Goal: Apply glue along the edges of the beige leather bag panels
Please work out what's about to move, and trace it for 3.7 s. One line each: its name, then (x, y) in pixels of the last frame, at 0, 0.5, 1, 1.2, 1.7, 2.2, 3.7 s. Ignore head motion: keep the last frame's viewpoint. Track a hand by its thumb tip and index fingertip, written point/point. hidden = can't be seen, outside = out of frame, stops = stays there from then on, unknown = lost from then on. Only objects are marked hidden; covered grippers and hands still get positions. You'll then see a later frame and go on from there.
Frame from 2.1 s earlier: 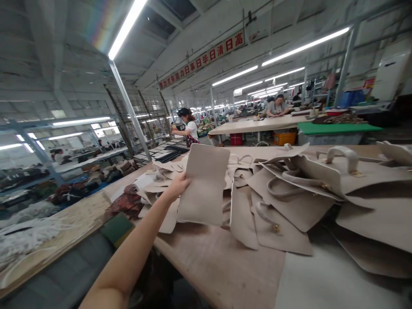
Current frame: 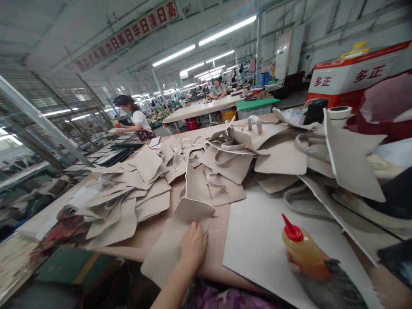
glue bottle with red nozzle: (304, 251) (294, 241) (285, 231) (281, 228) (270, 221) (270, 222) (276, 275)
beige leather bag panel: (177, 240) (190, 250) (209, 248) (209, 251) (209, 249) (209, 247) (210, 244)
left hand: (204, 235)/(202, 231) (210, 237)/(217, 224) (232, 224)/(238, 221) stops

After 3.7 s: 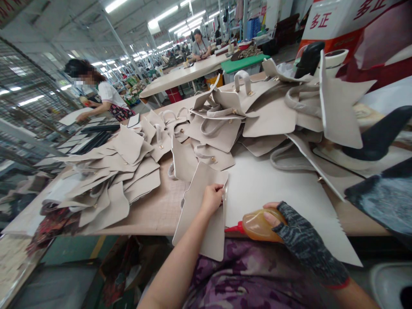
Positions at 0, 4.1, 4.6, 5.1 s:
glue bottle with red nozzle: (261, 225) hidden (274, 201) (280, 185)
beige leather bag panel: (202, 210) (206, 147) stops
left hand: (224, 190)/(226, 187) (229, 213)/(228, 206) (227, 215)/(225, 212) (219, 198)/(222, 191)

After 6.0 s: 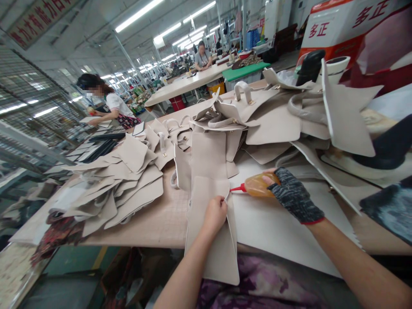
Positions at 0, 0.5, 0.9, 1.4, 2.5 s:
glue bottle with red nozzle: (261, 186) (261, 188) (264, 199) hidden (304, 224)
right hand: (266, 177)/(265, 174) (265, 178)/(265, 176) (270, 189)/(269, 187) unknown

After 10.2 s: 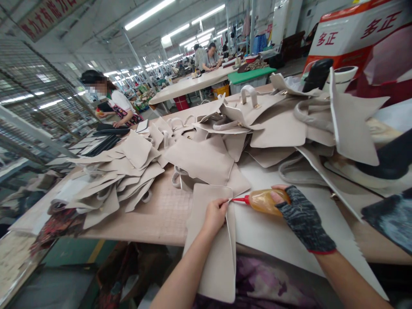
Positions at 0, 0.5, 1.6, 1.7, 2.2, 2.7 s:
glue bottle with red nozzle: (267, 202) (267, 201) (278, 233) (279, 238) (286, 260) (292, 275)
right hand: (275, 194)/(274, 189) (273, 190)/(273, 188) (285, 218)/(282, 216) (286, 222)/(283, 220) (293, 241)/(289, 239) (296, 251)/(292, 252)

